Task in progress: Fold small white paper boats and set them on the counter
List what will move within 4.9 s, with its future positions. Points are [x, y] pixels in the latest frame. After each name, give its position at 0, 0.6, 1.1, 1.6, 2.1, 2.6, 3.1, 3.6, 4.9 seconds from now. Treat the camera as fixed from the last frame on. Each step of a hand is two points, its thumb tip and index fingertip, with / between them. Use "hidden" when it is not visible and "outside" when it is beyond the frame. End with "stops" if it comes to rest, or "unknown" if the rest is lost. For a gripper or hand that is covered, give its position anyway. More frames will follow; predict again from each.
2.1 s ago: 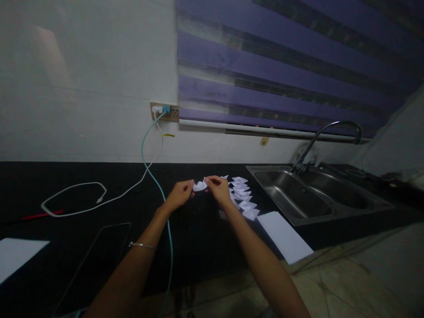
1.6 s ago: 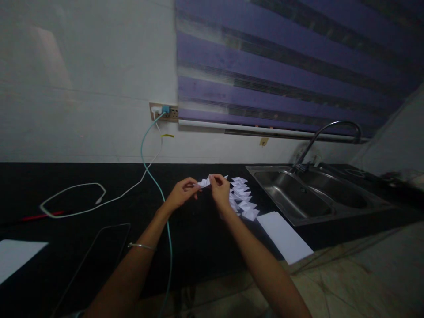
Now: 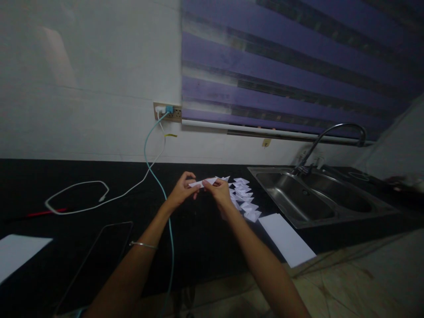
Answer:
small white paper boat: [202, 183] [201, 184] [199, 183] [202, 186] [201, 193] [200, 197] [198, 195] [201, 177] [204, 178]
left hand: [202, 186]/[197, 181] [199, 183]/[196, 200] [192, 177]/[194, 196] [200, 185]/[200, 193] [201, 199]/[201, 200] [200, 188]/[200, 203] [192, 182]/[199, 198] [193, 182]/[199, 196] [198, 186]/[199, 196]
right hand: [204, 182]/[204, 181] [205, 182]/[204, 183] [208, 180]/[203, 183] [206, 186]/[204, 185] [204, 195]/[201, 192] [204, 197]/[200, 196] [202, 193]/[200, 194] [206, 176]/[205, 179] [208, 175]/[205, 176]

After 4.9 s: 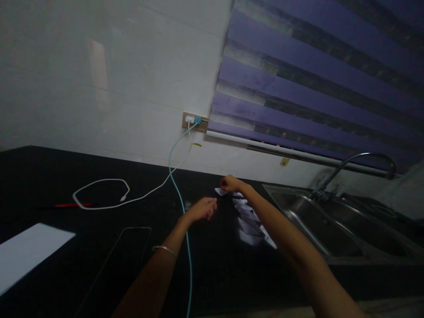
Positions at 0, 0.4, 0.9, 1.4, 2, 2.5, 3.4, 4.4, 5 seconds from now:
white paper sheet: [334, 284] [334, 284] [307, 272] [302, 273] [305, 274] [311, 275] [329, 239] [233, 206] [239, 214]
left hand: [217, 199]/[216, 210] [218, 200]/[216, 210] [218, 202]/[216, 211] [218, 202]/[216, 211] [219, 202]/[216, 211] [218, 202]/[216, 211] [218, 200]/[217, 209] [209, 184]/[223, 193] [228, 213]/[230, 210]
right hand: [225, 188]/[222, 188] [255, 191]/[252, 188] [314, 300]/[306, 277] [320, 303]/[307, 285] [323, 292]/[320, 294] [322, 284]/[326, 293] [350, 242]/[346, 243] [232, 201]/[230, 197] [239, 195]/[234, 193]

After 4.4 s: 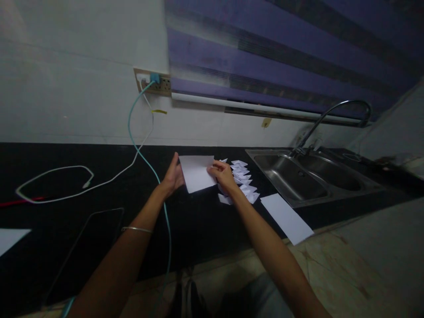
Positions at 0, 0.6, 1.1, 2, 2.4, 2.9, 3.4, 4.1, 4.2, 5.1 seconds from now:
white paper sheet: [197, 172] [203, 176] [200, 168] [202, 169] [201, 172] [201, 172] [201, 173] [205, 172] [207, 171] [204, 178]
left hand: [178, 155]/[199, 163] [202, 180]/[206, 178] [202, 172]/[202, 173] [204, 174]/[205, 178] [202, 170]/[204, 169] [203, 172]/[203, 169] [202, 173]/[203, 169] [200, 171]/[194, 185] [202, 172]/[195, 185] [199, 171]/[194, 183]
right hand: [208, 169]/[206, 165] [214, 161]/[209, 160] [210, 165]/[210, 172] [211, 163]/[210, 170] [211, 165]/[209, 170] [211, 165]/[209, 171] [205, 170]/[206, 172] [211, 166]/[212, 173] [212, 165]/[213, 173] unknown

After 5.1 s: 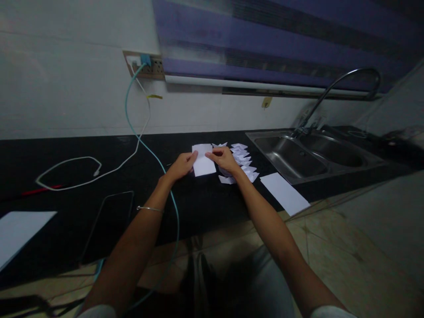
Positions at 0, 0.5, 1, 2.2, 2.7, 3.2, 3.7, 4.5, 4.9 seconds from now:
white paper sheet: [203, 160] [202, 163] [198, 155] [200, 156] [199, 156] [199, 156] [200, 156] [198, 152] [199, 152]
left hand: [198, 153]/[194, 166] [193, 147]/[192, 163] [193, 152]/[195, 149] [201, 154]/[201, 159] [207, 165]/[204, 168] [206, 168]/[207, 166] [206, 167]/[205, 168] [205, 163]/[204, 165] [204, 164]/[207, 164]

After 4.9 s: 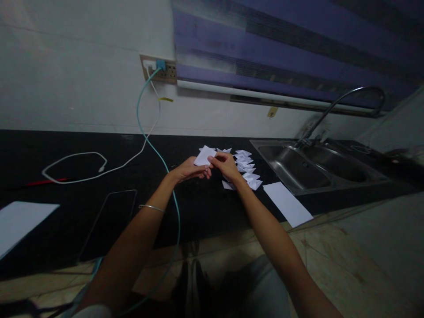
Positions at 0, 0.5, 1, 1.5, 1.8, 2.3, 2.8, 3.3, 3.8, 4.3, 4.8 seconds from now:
white paper sheet: [205, 156] [208, 153] [208, 157] [204, 165] [205, 164] [203, 160] [198, 151] [200, 151] [205, 153] [203, 155] [208, 158]
left hand: [210, 168]/[211, 168] [211, 163]/[211, 171] [210, 159]/[210, 163] [200, 149]/[201, 159] [207, 159]/[206, 170] [199, 149]/[199, 168] [196, 146]/[197, 159] [206, 154]/[205, 162] [204, 155]/[206, 150] [201, 153]/[202, 149] [205, 160]/[207, 156]
right hand: [210, 158]/[212, 163] [211, 157]/[212, 164] [211, 161]/[211, 167] [208, 168]/[213, 174] [208, 167]/[212, 173] [209, 164]/[211, 167] [209, 161]/[211, 157] [212, 157]/[211, 154] [213, 156]/[210, 153] [214, 157]/[213, 154] [216, 154]/[217, 153]

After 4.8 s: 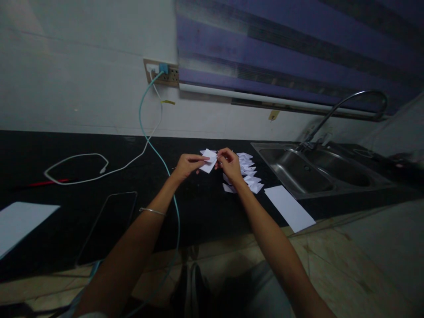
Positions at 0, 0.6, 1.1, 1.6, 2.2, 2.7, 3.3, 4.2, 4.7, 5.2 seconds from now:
white paper sheet: [209, 161] [205, 165] [203, 167] [203, 169] [205, 164] [204, 165] [205, 166] [206, 166] [208, 158] [205, 156]
left hand: [206, 163]/[208, 159] [208, 160]/[204, 160] [212, 166]/[212, 169] [213, 169]/[211, 176] [211, 171]/[212, 174] [210, 172]/[211, 177] [210, 168]/[213, 174] [209, 165]/[215, 175] [204, 160]/[205, 158] [204, 159]/[204, 157]
right hand: [217, 157]/[218, 156] [214, 160]/[215, 159] [212, 162]/[211, 155] [211, 163]/[211, 167] [214, 161]/[213, 163] [212, 165]/[213, 170] [212, 164]/[214, 171] [214, 163]/[214, 169] [215, 159]/[211, 161] [213, 161]/[210, 158]

